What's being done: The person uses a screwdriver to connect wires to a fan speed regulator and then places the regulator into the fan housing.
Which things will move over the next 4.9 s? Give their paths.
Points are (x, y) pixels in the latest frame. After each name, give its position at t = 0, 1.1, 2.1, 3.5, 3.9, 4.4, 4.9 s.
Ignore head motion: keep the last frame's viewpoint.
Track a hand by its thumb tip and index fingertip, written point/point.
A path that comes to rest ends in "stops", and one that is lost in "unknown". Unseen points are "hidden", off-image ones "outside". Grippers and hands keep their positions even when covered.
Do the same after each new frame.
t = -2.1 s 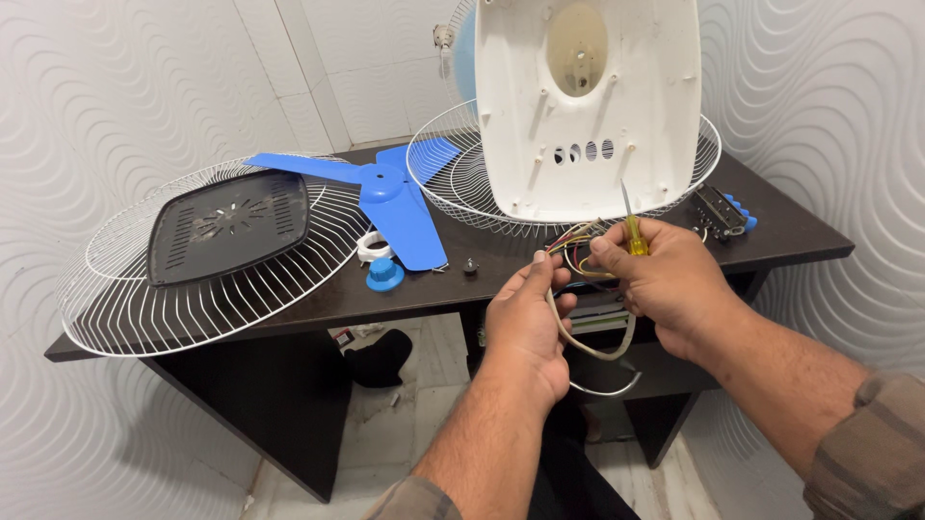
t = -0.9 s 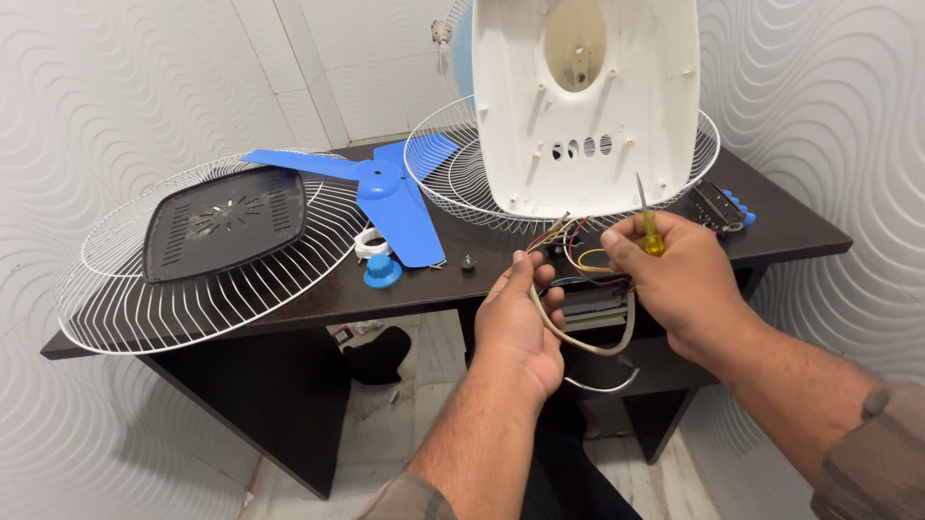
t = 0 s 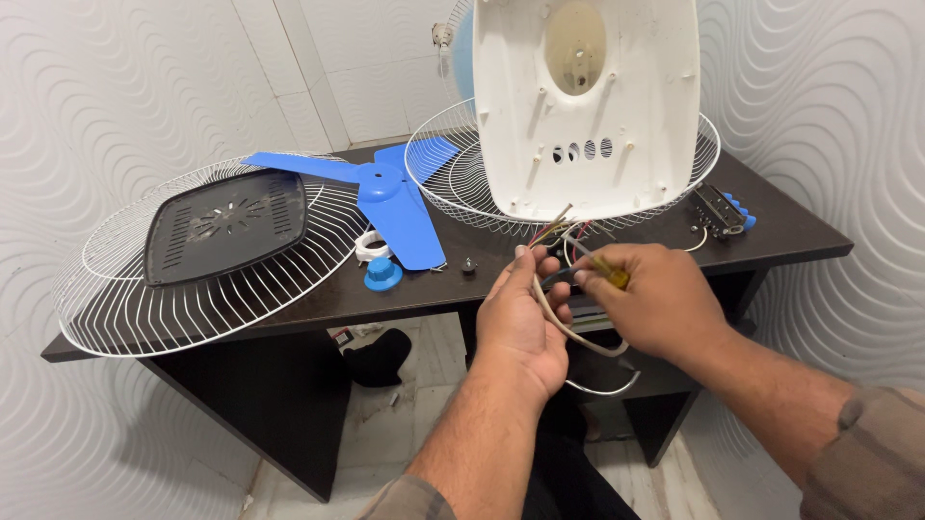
yellow-handled screwdriver: (600, 264) (633, 257) (626, 265) (625, 268) (627, 268) stops
left hand: (521, 250)/(543, 253) (512, 253)/(528, 265) (525, 284)/(502, 263) (577, 287)/(523, 262) (598, 272)/(524, 276) (575, 260)/(533, 283) (575, 256)/(532, 285)
right hand: (582, 281)/(583, 269) (591, 288)/(633, 248) (600, 286)/(631, 244) (605, 297)/(629, 268) (605, 295)/(633, 281) (602, 288)/(635, 275) (608, 300)/(635, 269)

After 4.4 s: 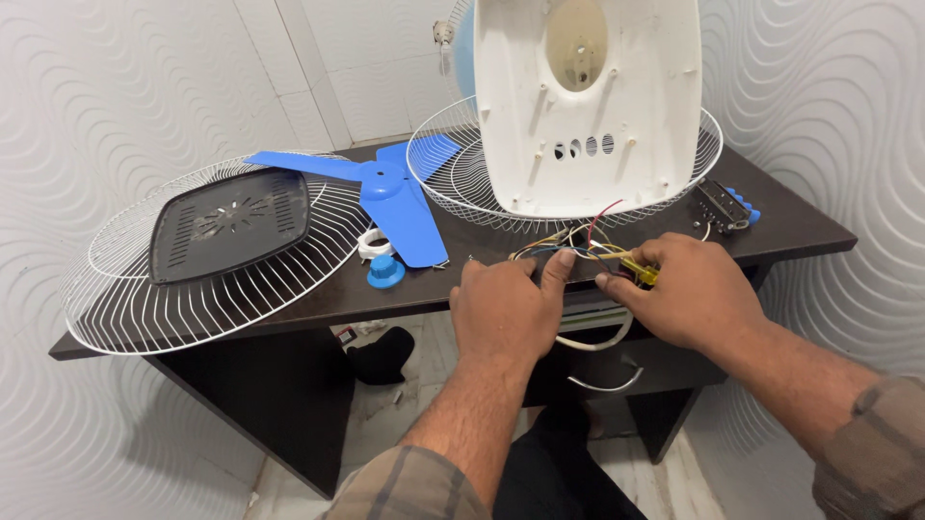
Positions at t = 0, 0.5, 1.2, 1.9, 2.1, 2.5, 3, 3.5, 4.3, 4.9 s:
left hand: (574, 257)/(532, 281) (575, 254)/(532, 283) (573, 258)/(528, 276) (574, 267)/(528, 280) (577, 267)/(529, 276) (578, 275)/(530, 271) (575, 293)/(549, 274) (600, 280)/(554, 303) (589, 242)/(586, 244) (566, 220)/(561, 223)
right hand: (602, 285)/(635, 272) (608, 297)/(635, 266) (608, 293)/(635, 269) (603, 286)/(636, 273) (600, 282)/(633, 272) (606, 263)/(638, 276) (609, 257)/(637, 276) (609, 258)/(641, 275) (606, 264)/(635, 273) (610, 273)/(632, 272)

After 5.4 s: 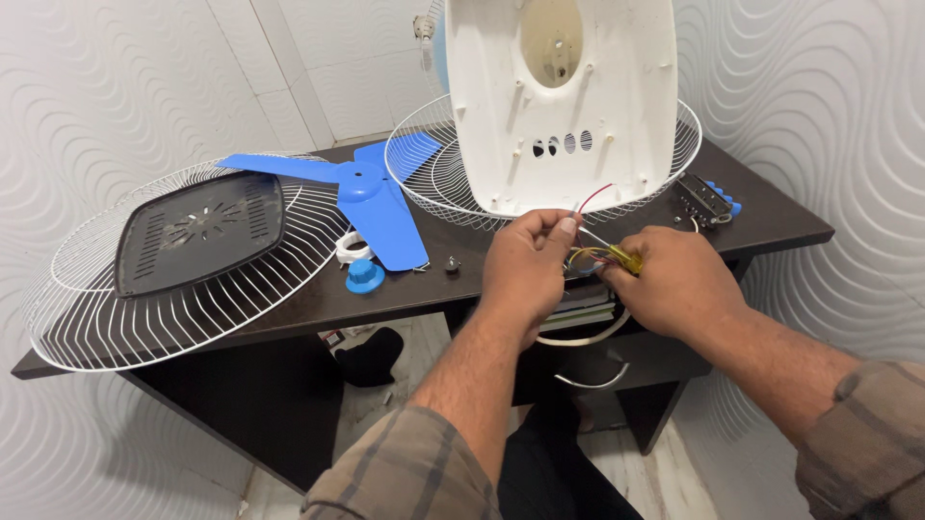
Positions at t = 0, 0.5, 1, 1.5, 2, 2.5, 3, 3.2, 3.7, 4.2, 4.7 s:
yellow-handled screwdriver: (614, 251) (622, 256) (637, 227) (656, 241) (654, 237) (653, 238) (645, 246) (636, 248) (647, 238) stops
grey cable with bundle of coloured wires: (585, 263) (588, 273) (596, 286) (596, 294) stops
left hand: (574, 219)/(582, 221) (570, 239)/(576, 237) (585, 254)/(584, 251) (586, 263)/(583, 261) stops
right hand: (601, 269)/(623, 272) (598, 296)/(622, 264) (599, 253)/(598, 244) (620, 251)/(610, 248) (614, 256)/(612, 256) (614, 256)/(609, 260) (609, 266)/(601, 262) (600, 263)/(591, 259) (612, 253)/(604, 256) (611, 252)/(604, 260) (611, 257)/(613, 251)

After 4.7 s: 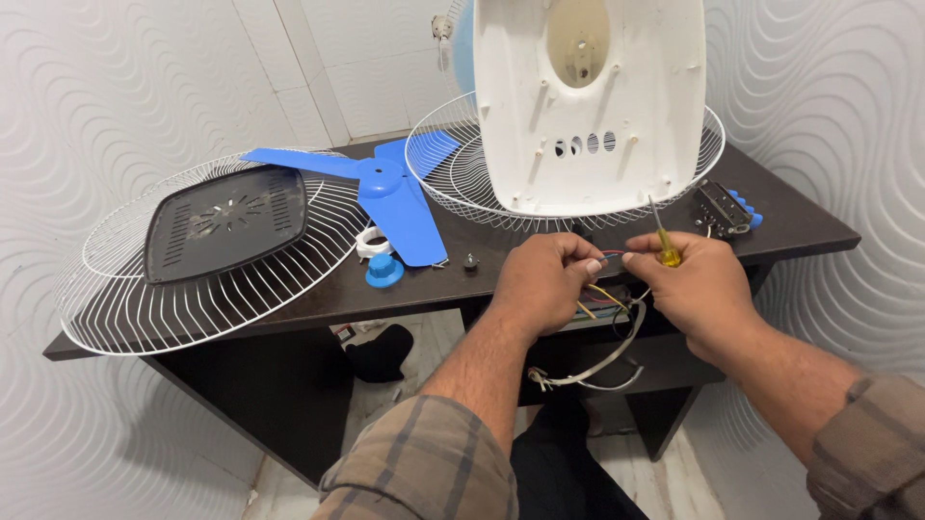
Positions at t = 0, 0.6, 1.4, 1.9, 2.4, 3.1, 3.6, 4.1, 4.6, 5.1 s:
yellow-handled screwdriver: (663, 238) (659, 237) (652, 240) (651, 241) (651, 242) (642, 243) (650, 245) (647, 241) (654, 241) (641, 244)
right hand: (626, 258)/(627, 252) (632, 255)/(631, 262) (629, 254)/(631, 262) (628, 261)/(631, 264) (639, 268)/(635, 264) (622, 259)/(625, 265) (630, 265)/(634, 250) (639, 265)/(638, 263) (645, 264)/(647, 265) (623, 260)/(627, 257)

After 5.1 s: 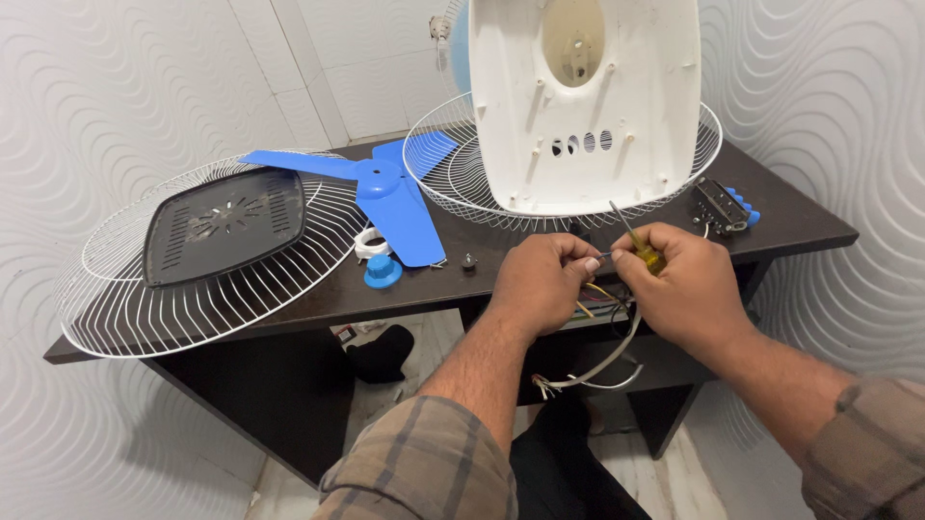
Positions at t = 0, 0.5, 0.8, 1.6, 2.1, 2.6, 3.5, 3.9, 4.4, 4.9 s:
yellow-handled screwdriver: (637, 241) (635, 256) (617, 276) (610, 257) (612, 256) (614, 259) (616, 255) stops
grey cable with bundle of coloured wires: (608, 295) (606, 296) (592, 305) (593, 283) (590, 282) (589, 288) (594, 286) (600, 290) (597, 289) (588, 286)
left hand: (595, 262)/(594, 265) (595, 262)/(595, 264) (585, 254)/(587, 261) (568, 239)/(574, 229) (542, 239)/(542, 229) (564, 282)/(548, 322) (569, 269)/(560, 255) (578, 279)/(576, 276) (572, 273)/(566, 281) (526, 287)/(523, 326)
right hand: (620, 257)/(623, 254) (621, 271)/(623, 267) (587, 306)/(603, 280) (595, 285)/(602, 267) (588, 285)/(603, 277) (590, 290)/(605, 281) (591, 286)/(612, 285) (603, 294)/(609, 280) (603, 294)/(613, 281) (599, 284)/(611, 281)

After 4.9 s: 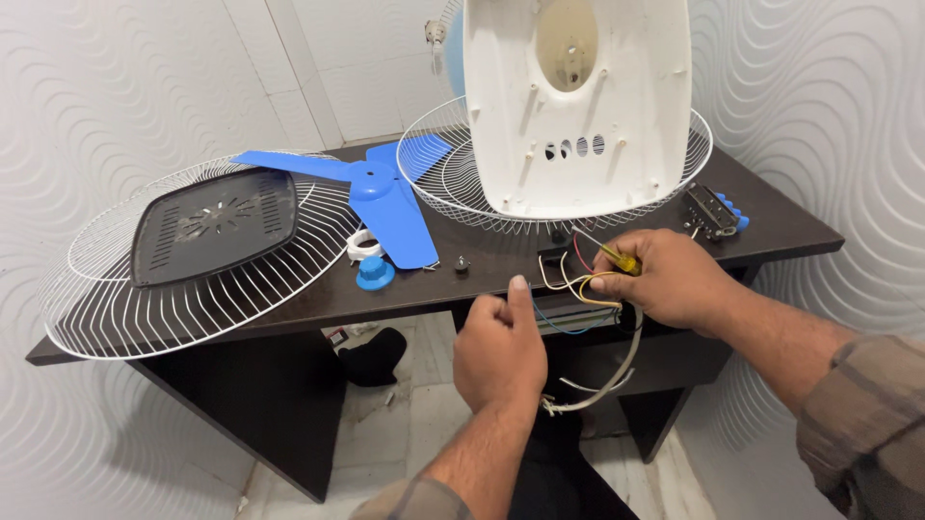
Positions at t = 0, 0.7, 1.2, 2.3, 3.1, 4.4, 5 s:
yellow-handled screwdriver: (610, 253) (611, 254) (611, 255) (612, 252) (622, 236) (621, 236) (628, 232)
grey cable with bundle of coloured wires: (582, 289) (592, 285) (597, 287) (599, 296) stops
left hand: (521, 288)/(518, 327) (578, 278)/(570, 276) (584, 263)/(573, 269) (581, 274)/(574, 273) (584, 271)/(576, 275) stops
right hand: (593, 286)/(605, 284) (591, 291)/(603, 283) (596, 294)/(603, 286) (588, 270)/(584, 280) (597, 260)/(593, 267) (598, 262)/(599, 272) (603, 258)/(596, 263)

